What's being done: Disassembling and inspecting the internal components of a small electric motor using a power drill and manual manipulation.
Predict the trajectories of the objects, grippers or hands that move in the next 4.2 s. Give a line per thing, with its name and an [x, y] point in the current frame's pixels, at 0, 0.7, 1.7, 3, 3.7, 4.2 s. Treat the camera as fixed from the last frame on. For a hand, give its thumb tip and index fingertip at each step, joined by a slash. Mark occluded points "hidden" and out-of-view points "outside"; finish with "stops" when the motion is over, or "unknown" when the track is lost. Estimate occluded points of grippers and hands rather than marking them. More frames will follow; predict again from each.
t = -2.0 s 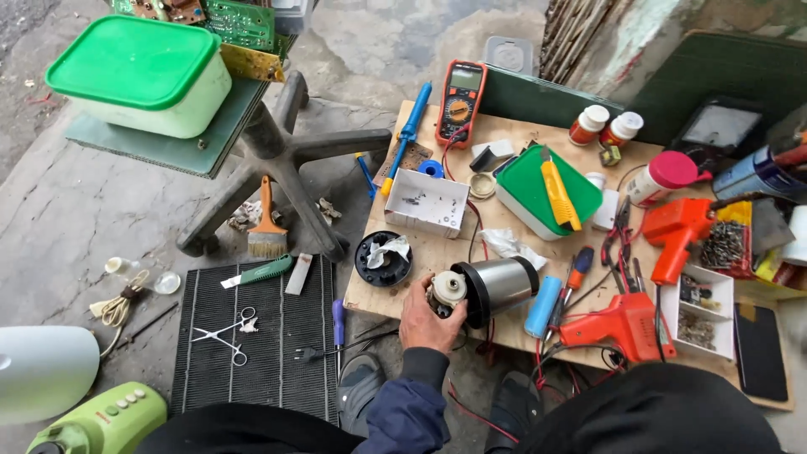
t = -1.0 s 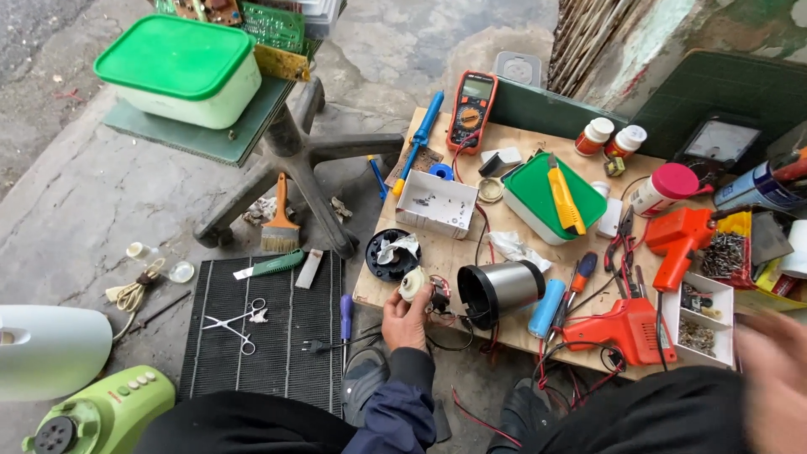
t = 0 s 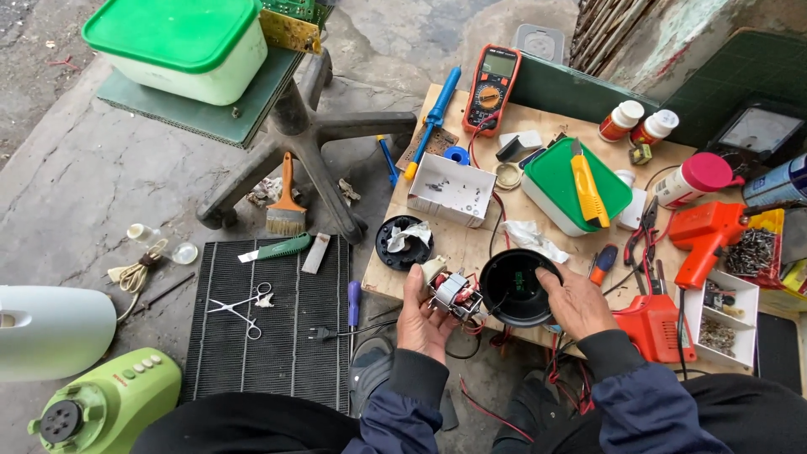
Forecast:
steel cylindrical housing with black interior: [520, 286] [508, 281] [511, 282] [541, 268] [566, 270] [566, 270]
left hand: [420, 268]/[438, 279] [401, 281]/[427, 286] [403, 283]/[426, 288] [474, 302]/[433, 285] [487, 304]/[443, 281] [437, 294]/[428, 292]
right hand: [539, 270]/[539, 260] [528, 265]/[538, 289] [531, 266]/[538, 291] [565, 267]/[574, 263] [555, 272]/[589, 241] [493, 299]/[499, 265]

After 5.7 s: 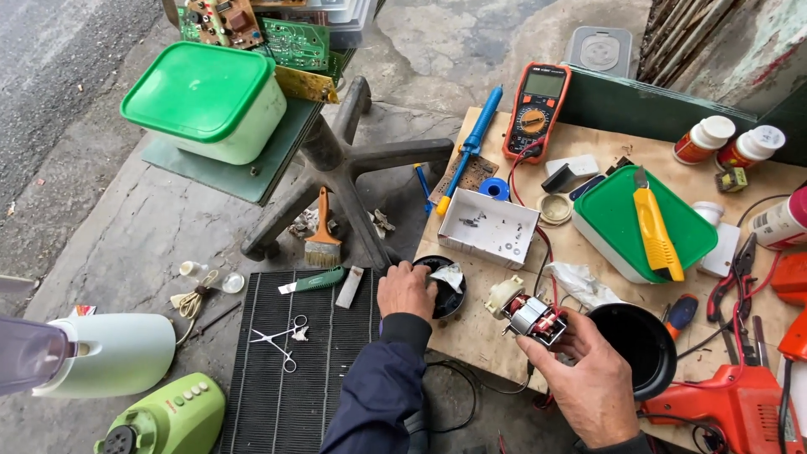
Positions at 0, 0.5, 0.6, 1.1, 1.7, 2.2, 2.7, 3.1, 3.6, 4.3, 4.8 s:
small electric motor with cream plastic end: [528, 314] [549, 306] [552, 307] [544, 314] [517, 298] [510, 291] [526, 299] [533, 322] [493, 346] [494, 359] [487, 365]
round black plastic cover with center hole: [440, 288] [440, 288] [440, 288] [440, 288] [433, 288] [438, 291] [336, 263] [381, 298] [451, 325] [471, 345] [474, 349]
small crumpled white tissue: [448, 276] [485, 282] [506, 306] [519, 332] stops
left hand: [432, 284]/[424, 269] [469, 291]/[462, 289] [493, 312]/[493, 305] [366, 262]/[365, 255] [403, 281]/[400, 280] [413, 290]/[411, 291] [310, 288]/[299, 275] [367, 343]/[356, 313] [443, 357]/[430, 330] [466, 379]/[457, 341] [468, 388]/[464, 355]
right hand: [522, 342]/[545, 313] [544, 333]/[568, 304] [549, 333]/[574, 306] [536, 341]/[564, 308] [513, 321]/[543, 290] [506, 314]/[533, 285] [523, 329]/[542, 290] [536, 359]/[550, 305] [503, 379]/[515, 329] [487, 377]/[511, 331] [487, 394]/[500, 331]

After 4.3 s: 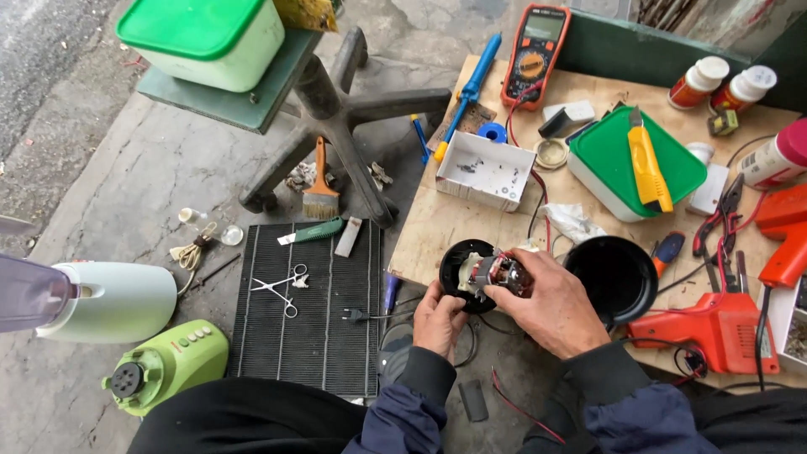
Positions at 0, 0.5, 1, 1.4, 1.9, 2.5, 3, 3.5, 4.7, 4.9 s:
small electric motor with cream plastic end: [493, 275] [487, 279] [482, 284] [475, 289] [477, 287] [487, 277] [487, 280] [491, 282] [495, 284] [497, 287]
left hand: [465, 302]/[457, 271] [467, 312]/[463, 285] [465, 315]/[456, 279] [469, 320]/[458, 278] [472, 317]/[458, 274] [472, 317]/[453, 280] [470, 317]/[450, 277] [468, 317]/[448, 276] [464, 298]/[459, 268] [462, 297]/[460, 268]
right hand: [487, 289]/[510, 251] [487, 303]/[499, 250] [487, 315]/[496, 265] [484, 320]/[488, 269] [487, 319]/[488, 268] [496, 308]/[510, 258] [497, 309]/[511, 260] [499, 312]/[512, 264] [508, 317]/[510, 265] [508, 322]/[509, 268]

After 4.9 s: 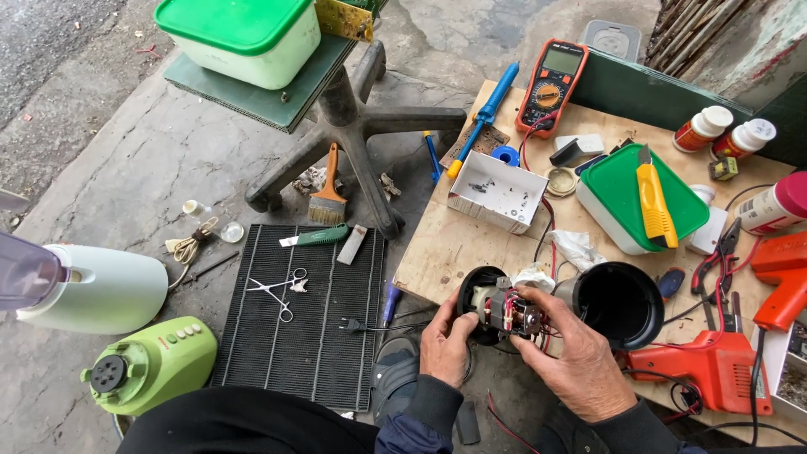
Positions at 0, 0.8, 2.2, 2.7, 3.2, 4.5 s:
small electric motor with cream plastic end: [508, 309] [514, 309] [509, 318] [508, 321] [581, 287] [497, 261]
round black plastic cover with center hole: [483, 304] [485, 313] [481, 327] [480, 330] [398, 295] [431, 257]
left hand: [470, 317]/[468, 287] [462, 300]/[473, 306] [461, 292]/[501, 303] [455, 298]/[492, 301] [357, 283]/[400, 269] [411, 255]/[404, 257]
right hand: [516, 345]/[521, 291] [524, 339]/[535, 291] [510, 327]/[539, 298] [507, 335]/[528, 302] [607, 293]/[620, 276] [488, 271]/[516, 244]

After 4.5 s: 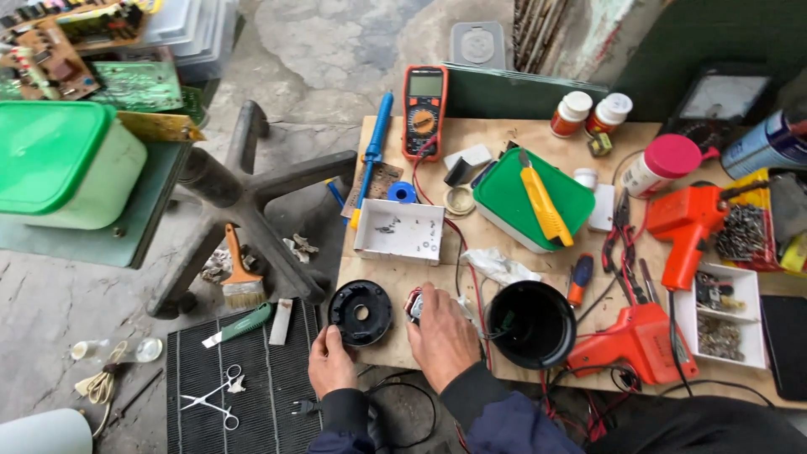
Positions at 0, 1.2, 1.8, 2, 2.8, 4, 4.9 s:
left hand: [331, 330]/[329, 328] outside [373, 393]/[374, 376] [376, 393]/[375, 377] [399, 392]/[379, 384] [408, 350]/[409, 342] [393, 333]/[391, 329]
right hand: [408, 324]/[426, 290] [593, 334]/[611, 298] [601, 343]/[612, 317] [595, 349]/[599, 325] [501, 375]/[498, 354] [423, 323]/[429, 289] [433, 268]/[432, 268]

